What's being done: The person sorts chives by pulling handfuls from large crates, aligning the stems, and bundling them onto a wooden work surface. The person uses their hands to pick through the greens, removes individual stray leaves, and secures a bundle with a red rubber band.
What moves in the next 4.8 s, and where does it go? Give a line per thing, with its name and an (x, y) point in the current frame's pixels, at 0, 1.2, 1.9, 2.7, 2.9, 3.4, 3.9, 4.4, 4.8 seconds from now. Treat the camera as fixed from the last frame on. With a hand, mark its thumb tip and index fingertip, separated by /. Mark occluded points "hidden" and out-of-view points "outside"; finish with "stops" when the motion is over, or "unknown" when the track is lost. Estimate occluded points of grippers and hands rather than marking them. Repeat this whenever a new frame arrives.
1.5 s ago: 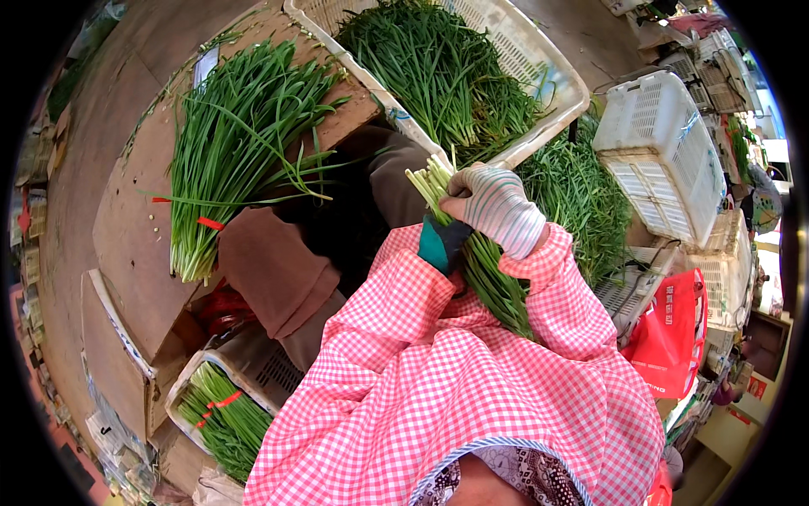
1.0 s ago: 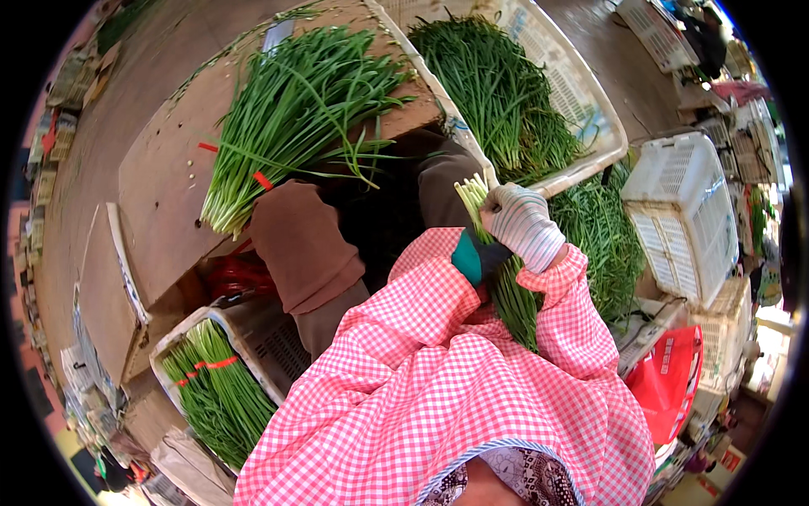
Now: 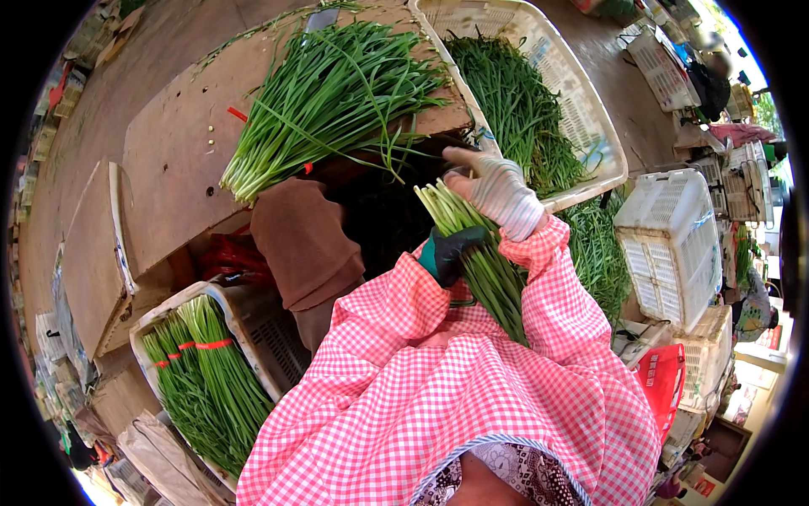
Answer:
small handful of chives: (483, 258) (481, 265) (507, 199) (416, 156) (410, 152) (299, 92) (298, 118) hidden hidden
single stray chive stalk: hidden hidden (484, 279) (388, 183) (365, 182) (72, 225) (167, 119) hidden hidden
left hand: (480, 235)/(487, 216) (484, 233)/(487, 221) (415, 199)/(404, 186) (381, 194)/(377, 182) (343, 199)/(343, 185) (87, 254)/(91, 248) (160, 157)/(163, 160) (248, 147)/(245, 143) (243, 153)/(243, 154)
right hand: (458, 173)/(458, 154) (455, 188)/(448, 172) (492, 212)/(502, 174) (429, 178)/(413, 135) (424, 166)/(408, 133) (323, 86)/(276, 72) (309, 112)/(272, 112) (313, 127)/(282, 102) (261, 121)/(250, 117)

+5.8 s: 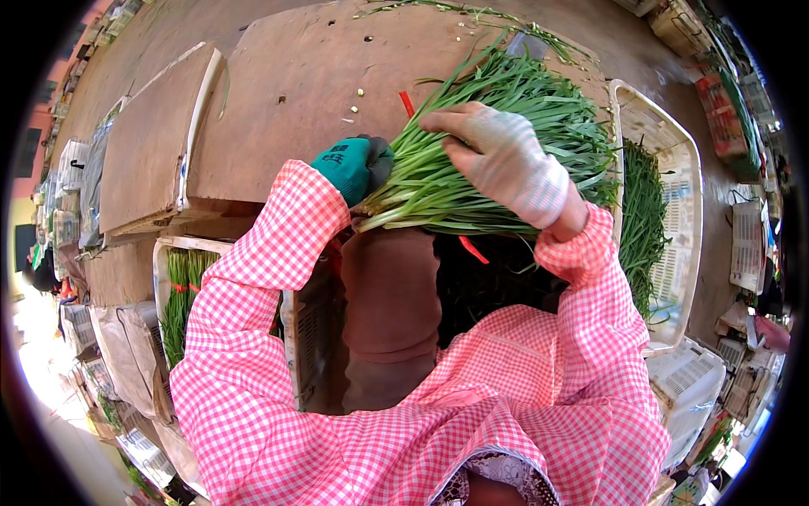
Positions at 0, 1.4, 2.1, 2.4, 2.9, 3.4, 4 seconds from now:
large bunch of chives: (487, 154) (484, 149) (484, 153) (493, 156) (503, 153) (509, 150) (495, 142)
red band: (473, 249) (473, 249) (473, 249) (473, 249) (470, 244) (457, 211) (468, 179)
left hand: (386, 162)/(383, 156) (328, 225)/(328, 205) (375, 175)/(353, 148) (397, 171)/(361, 117) (444, 208)/(442, 120) (442, 194)/(436, 113) (311, 157)/(305, 143)
right hand: (446, 139)/(437, 131) (415, 153)/(414, 149) (443, 135)/(434, 119) (495, 237)/(498, 234) (485, 263)/(471, 232) (460, 219)/(455, 213) (458, 190)/(460, 188)

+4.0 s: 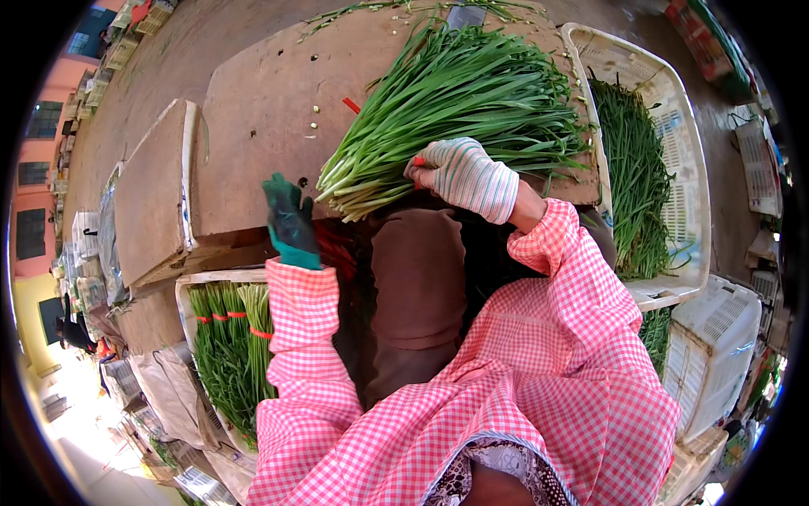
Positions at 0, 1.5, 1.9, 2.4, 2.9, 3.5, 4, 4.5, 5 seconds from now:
large bunch of chives: (436, 120) (466, 108) (457, 112) (453, 111) (455, 114) (454, 120) (460, 140) (455, 133) (454, 141)
red band: (418, 163) (418, 176) (420, 185) (420, 185) (420, 185) (420, 185) (420, 185) (417, 165) (409, 174)
left hand: (280, 182)/(276, 170) (381, 150)/(399, 119) (386, 161)/(404, 123) (406, 186)/(407, 124) (406, 176)/(406, 124) (415, 181)/(377, 109) (428, 202)/(390, 124) (428, 202)/(386, 136) (433, 205)/(387, 138)
right hand: (411, 175)/(417, 173) (415, 187)/(422, 184) (515, 111)/(514, 92) (517, 110)/(514, 102) (571, 125)/(564, 127) (440, 76)/(440, 68) (414, 131)/(424, 128) (378, 131)/(387, 129) (356, 126)/(369, 120)

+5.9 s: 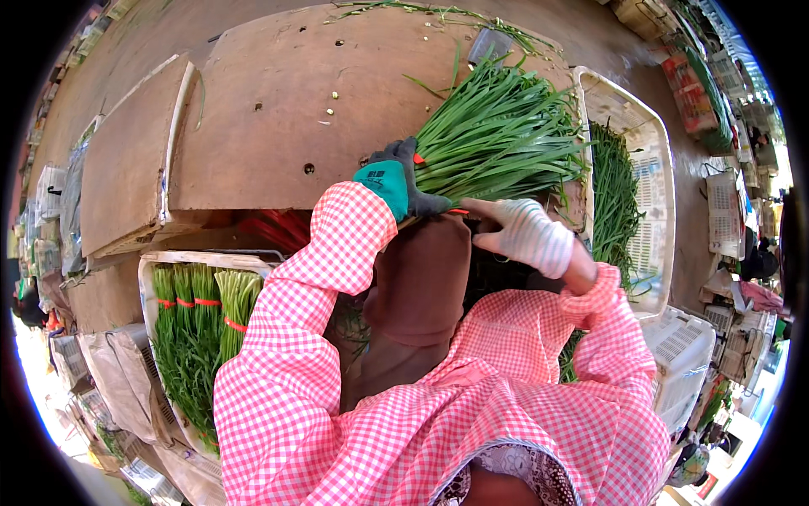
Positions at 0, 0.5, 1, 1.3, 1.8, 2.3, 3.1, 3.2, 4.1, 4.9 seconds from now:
red band: (455, 210) (440, 193) (424, 182) (421, 172) (419, 178) (419, 170) (417, 165) (428, 169) (427, 181) (415, 165)
left hand: (440, 206)/(407, 139) (429, 212)/(411, 144) (436, 213)/(420, 157) (434, 208)/(416, 159) (429, 203)/(415, 154) (434, 211)/(419, 151) (427, 209)/(404, 166) (426, 212)/(403, 170) (436, 215)/(405, 158) (432, 211)/(408, 147)
right hand: (482, 234)/(470, 207) (447, 200)/(449, 194) (414, 164)/(414, 163) (438, 154)/(434, 140) (438, 190)/(434, 177) (427, 196)/(441, 174) (429, 187)/(444, 181) (427, 184)/(444, 176) (410, 133)/(418, 129) (445, 192)/(445, 188)

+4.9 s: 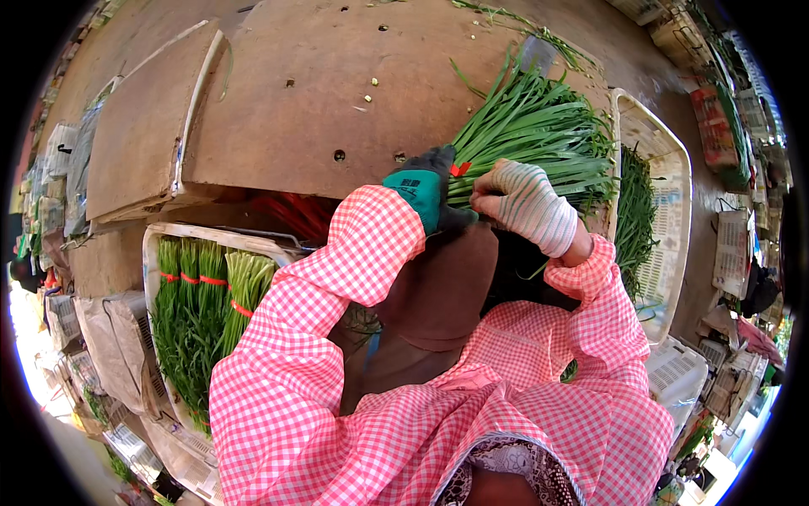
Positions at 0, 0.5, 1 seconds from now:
right hand: (483, 201)/(482, 196) (490, 164)/(483, 150) (477, 196)/(473, 183)

